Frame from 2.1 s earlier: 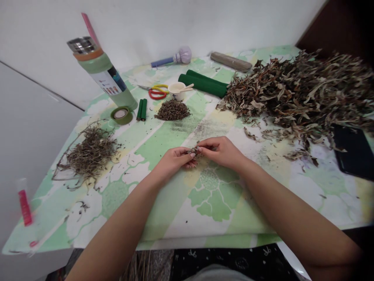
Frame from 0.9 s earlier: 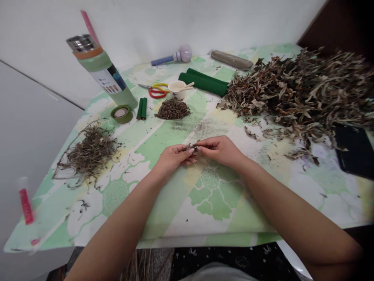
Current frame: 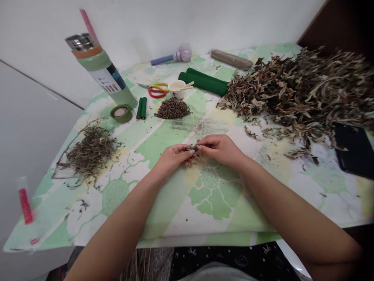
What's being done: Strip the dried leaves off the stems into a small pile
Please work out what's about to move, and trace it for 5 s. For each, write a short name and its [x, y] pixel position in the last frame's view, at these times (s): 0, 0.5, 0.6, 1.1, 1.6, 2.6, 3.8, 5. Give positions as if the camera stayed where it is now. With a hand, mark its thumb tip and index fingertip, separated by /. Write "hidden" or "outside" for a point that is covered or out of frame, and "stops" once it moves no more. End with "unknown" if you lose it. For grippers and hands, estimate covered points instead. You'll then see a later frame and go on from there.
small dried leafy sprig: [193, 148] [195, 160] [197, 168] [197, 174] [198, 174] [198, 174] [198, 173] [193, 153]
left hand: [196, 151]/[197, 151] [200, 163]/[198, 166] [200, 172]/[199, 175] [199, 178]/[200, 181] [199, 180]/[199, 181] [198, 180]/[198, 181] [199, 179]/[201, 182] [198, 157]/[195, 138]
right hand: [199, 148]/[194, 148] [201, 151]/[203, 155] [203, 156]/[208, 163] [202, 175]/[208, 181] [204, 177]/[205, 181] [206, 177]/[206, 181] [205, 178]/[206, 182] [196, 153]/[195, 152]

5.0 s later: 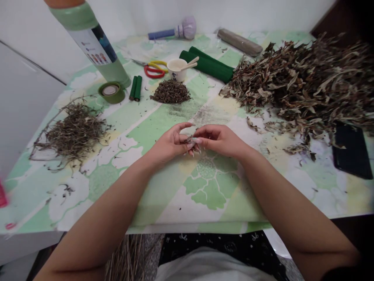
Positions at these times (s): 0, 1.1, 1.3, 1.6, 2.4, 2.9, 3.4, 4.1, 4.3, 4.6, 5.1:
left hand: [198, 146]/[194, 125] [197, 146]/[197, 145] [198, 146]/[198, 146] [197, 145]/[198, 146] stops
right hand: [195, 140]/[193, 140] [199, 140]/[201, 147] [199, 145]/[197, 147] [201, 143]/[199, 145] [202, 144]/[197, 144] [201, 145]/[198, 144] [202, 144]/[199, 143] [202, 144]/[200, 144] [202, 144]/[201, 144] [202, 143]/[198, 142] [202, 145]/[199, 145]

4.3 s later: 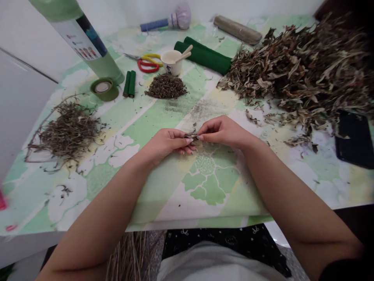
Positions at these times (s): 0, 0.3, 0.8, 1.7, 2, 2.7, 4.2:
left hand: [194, 141]/[194, 144] [194, 141]/[194, 144] [195, 141]/[194, 145] [194, 142]/[194, 145] [195, 142]/[194, 145] [194, 142]/[195, 145] [192, 136]/[194, 131]
right hand: [199, 140]/[199, 140] [200, 138]/[196, 138] [200, 140]/[197, 141] [201, 140]/[198, 141] [200, 140]/[196, 140] [201, 141]/[197, 141] [200, 132]/[198, 132]

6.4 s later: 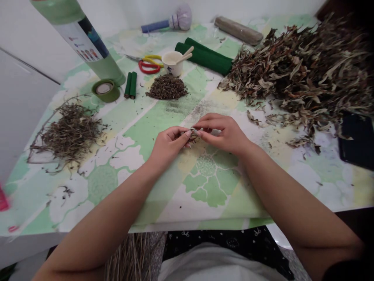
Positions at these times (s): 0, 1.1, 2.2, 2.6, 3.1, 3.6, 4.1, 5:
small dried leafy sprig: [193, 133] [194, 134] [195, 132] [194, 133] [195, 132] [185, 132] [188, 130] [196, 131]
left hand: [193, 132]/[193, 133] [194, 133]/[194, 130] [193, 133]/[194, 128] [192, 133]/[193, 127] [192, 133]/[193, 128] [186, 126]/[183, 125] [188, 128]/[186, 123] [197, 138]/[195, 130]
right hand: [198, 134]/[192, 130] [197, 132]/[190, 133] [200, 126]/[195, 128] [205, 118]/[200, 117] [201, 123]/[201, 126] [203, 120]/[207, 127] [199, 123]/[203, 120] [199, 118]/[193, 125]

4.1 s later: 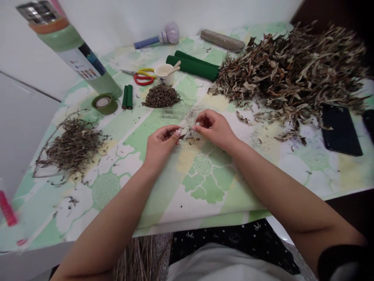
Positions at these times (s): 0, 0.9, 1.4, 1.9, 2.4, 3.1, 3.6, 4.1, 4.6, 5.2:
small dried leafy sprig: [183, 133] [190, 134] [190, 135] [176, 126] [186, 133] [187, 135] [186, 134] [186, 136] [188, 134] [186, 131]
left hand: [182, 131]/[180, 127] [191, 139]/[189, 133] [188, 137]/[187, 134] [174, 126]/[172, 122] [184, 135]/[186, 134] [183, 137]/[184, 138] [186, 136]/[185, 136] [186, 137]/[186, 138] [187, 136]/[188, 134] [186, 134]/[187, 135]
right hand: [192, 126]/[196, 123] [190, 122]/[186, 128] [188, 124]/[184, 131] [187, 131]/[184, 133] [188, 134]/[183, 127] [192, 118]/[186, 127] [188, 134]/[186, 138] [190, 135]/[183, 134] [192, 130]/[188, 131] [190, 126]/[187, 126]

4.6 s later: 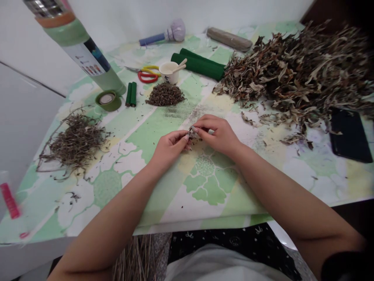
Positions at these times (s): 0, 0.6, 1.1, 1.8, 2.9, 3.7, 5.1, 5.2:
small dried leafy sprig: [192, 133] [190, 131] [188, 133] [188, 133] [188, 133] [188, 133] [185, 129] [186, 129]
left hand: [191, 136]/[191, 134] [190, 134]/[191, 134] [189, 135]/[188, 129] [187, 134]/[185, 129] [188, 133]/[185, 129] [188, 134]/[187, 135] stops
right hand: [196, 130]/[191, 131] [194, 126]/[191, 125] [189, 137]/[191, 137] [190, 132]/[193, 136] [189, 136]/[191, 135] [191, 137]/[190, 128] [191, 131]/[186, 131] [192, 130]/[187, 130]

